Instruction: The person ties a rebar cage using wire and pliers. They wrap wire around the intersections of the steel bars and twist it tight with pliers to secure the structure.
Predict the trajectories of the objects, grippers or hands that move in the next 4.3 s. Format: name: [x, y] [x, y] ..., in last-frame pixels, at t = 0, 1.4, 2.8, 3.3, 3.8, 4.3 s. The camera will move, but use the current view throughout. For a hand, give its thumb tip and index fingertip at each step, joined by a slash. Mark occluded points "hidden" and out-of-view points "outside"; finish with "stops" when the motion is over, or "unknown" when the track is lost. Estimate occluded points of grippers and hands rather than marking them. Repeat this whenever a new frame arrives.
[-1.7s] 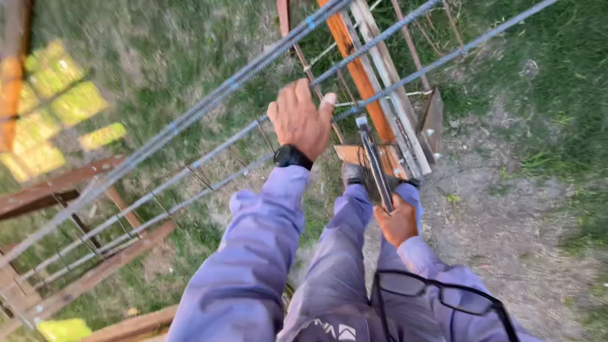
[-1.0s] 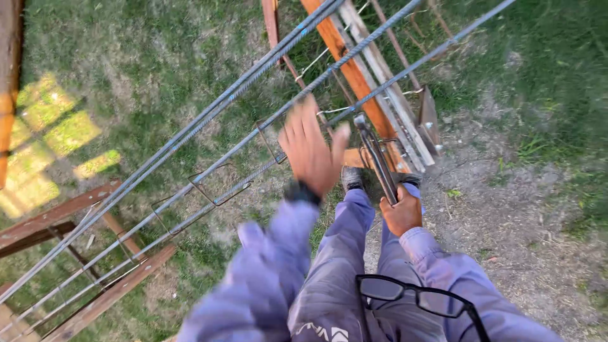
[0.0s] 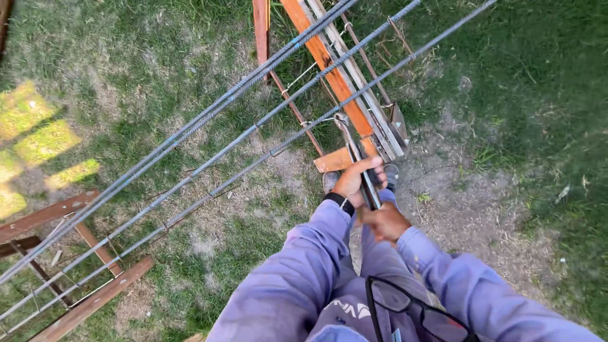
steel tying pliers: [357, 161] [359, 159] [351, 145] [362, 155] [368, 160] [388, 165]
left hand: [382, 162]/[380, 164] [381, 163]/[366, 161] [375, 153]/[370, 161] [392, 159]/[375, 167] [390, 157]/[392, 163] [384, 150]/[372, 154]
right hand: [356, 209]/[368, 222] [358, 212]/[364, 207] [368, 198]/[370, 195] [368, 217]/[373, 223] [378, 206]/[381, 202] [415, 208]/[413, 198]

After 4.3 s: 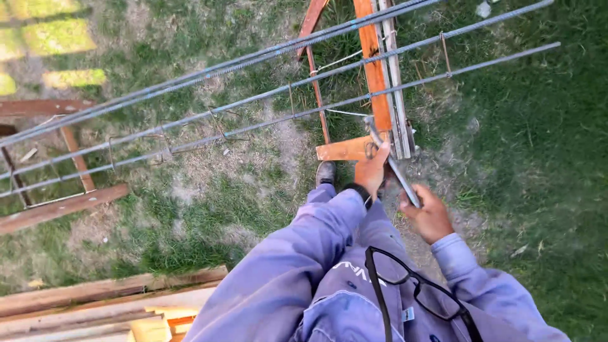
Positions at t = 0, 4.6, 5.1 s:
left hand: [393, 146]/[379, 149] [283, 300]/[289, 282] [281, 303]/[288, 281]

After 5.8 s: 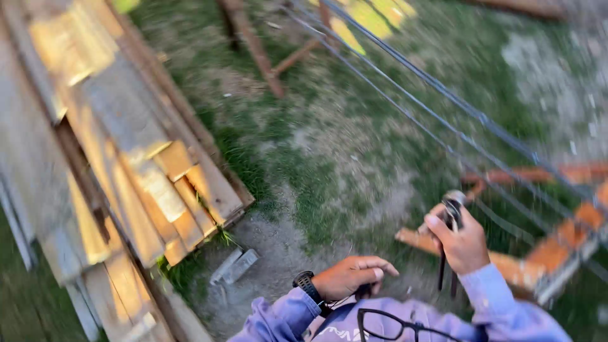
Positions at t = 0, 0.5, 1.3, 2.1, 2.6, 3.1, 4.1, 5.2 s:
steel tying pliers: [450, 233] [490, 261] outside [549, 208] stops
coil of tie wire: [340, 300] [389, 255] [445, 202] [457, 143] [467, 184] [474, 182] hidden hidden
left hand: [383, 273]/[396, 276] [424, 267]/[412, 285] [445, 204]/[434, 223] [463, 146]/[455, 145] [462, 181]/[447, 202] [470, 181]/[456, 199] [518, 190]/[496, 207] [547, 189]/[537, 196]
right hand: [429, 215]/[430, 224] [477, 241]/[467, 249] outside [547, 176]/[543, 184] [527, 177]/[523, 180] [538, 177]/[538, 176] [510, 185]/[504, 192] unknown

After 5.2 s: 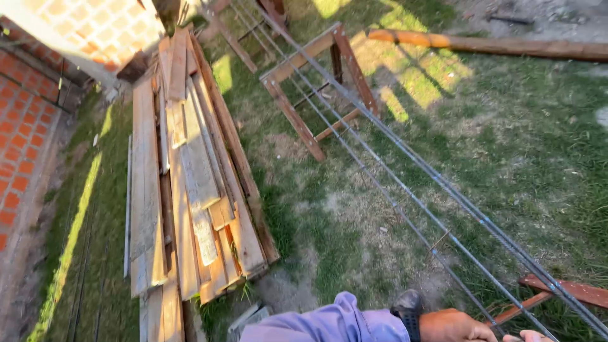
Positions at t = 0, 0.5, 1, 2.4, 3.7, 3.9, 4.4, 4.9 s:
coil of tie wire: hidden [387, 335] [418, 332] [444, 327] [441, 337] [438, 339] [453, 333] [449, 336]
left hand: outside [456, 313]/[465, 305] [483, 308]/[486, 307] [513, 314]/[502, 322] stops

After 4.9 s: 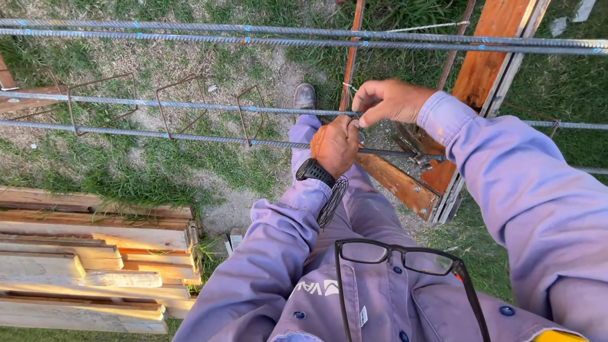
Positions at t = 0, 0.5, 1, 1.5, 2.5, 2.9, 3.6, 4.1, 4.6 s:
coil of tie wire: [333, 201] [333, 201] [331, 201] [333, 202] [335, 203] [351, 111] [455, 88] [457, 112] [448, 122]
left hand: [354, 121]/[351, 131] [355, 122]/[353, 131] [357, 120]/[352, 130] [357, 122]/[354, 130] [357, 123]/[355, 130] [349, 112]/[361, 110] [410, 88]/[394, 82] [344, 87]/[350, 74] [368, 130]/[357, 96]
right hand: [363, 123]/[355, 108] [362, 135]/[359, 106] [360, 122]/[373, 112] [364, 123]/[363, 120] [357, 112]/[361, 112] [363, 108]/[363, 106] [369, 106]/[362, 96] [358, 107]/[372, 105] [367, 102]/[371, 108]

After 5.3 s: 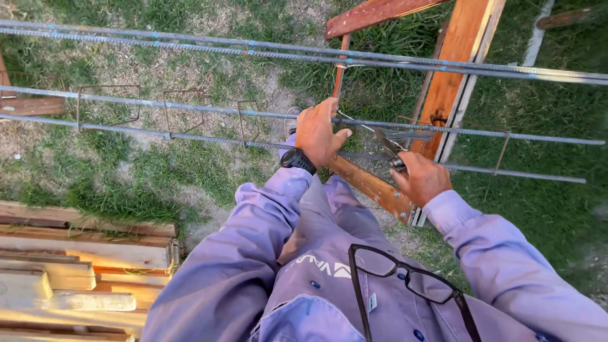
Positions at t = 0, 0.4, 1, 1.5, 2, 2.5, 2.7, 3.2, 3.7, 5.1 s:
steel tying pliers: [390, 150] [397, 139] [411, 119] [425, 85] [406, 72] [399, 77] [399, 82] [402, 100] [401, 107] [408, 103]
left hand: [348, 134]/[338, 107] [349, 138]/[341, 109] [346, 137]/[338, 107] [347, 139]/[336, 107] [344, 138]/[336, 110] [344, 137]/[337, 113] [346, 138]/[338, 114] [395, 131]/[388, 86] [403, 159]/[415, 147] [405, 118]/[398, 88]

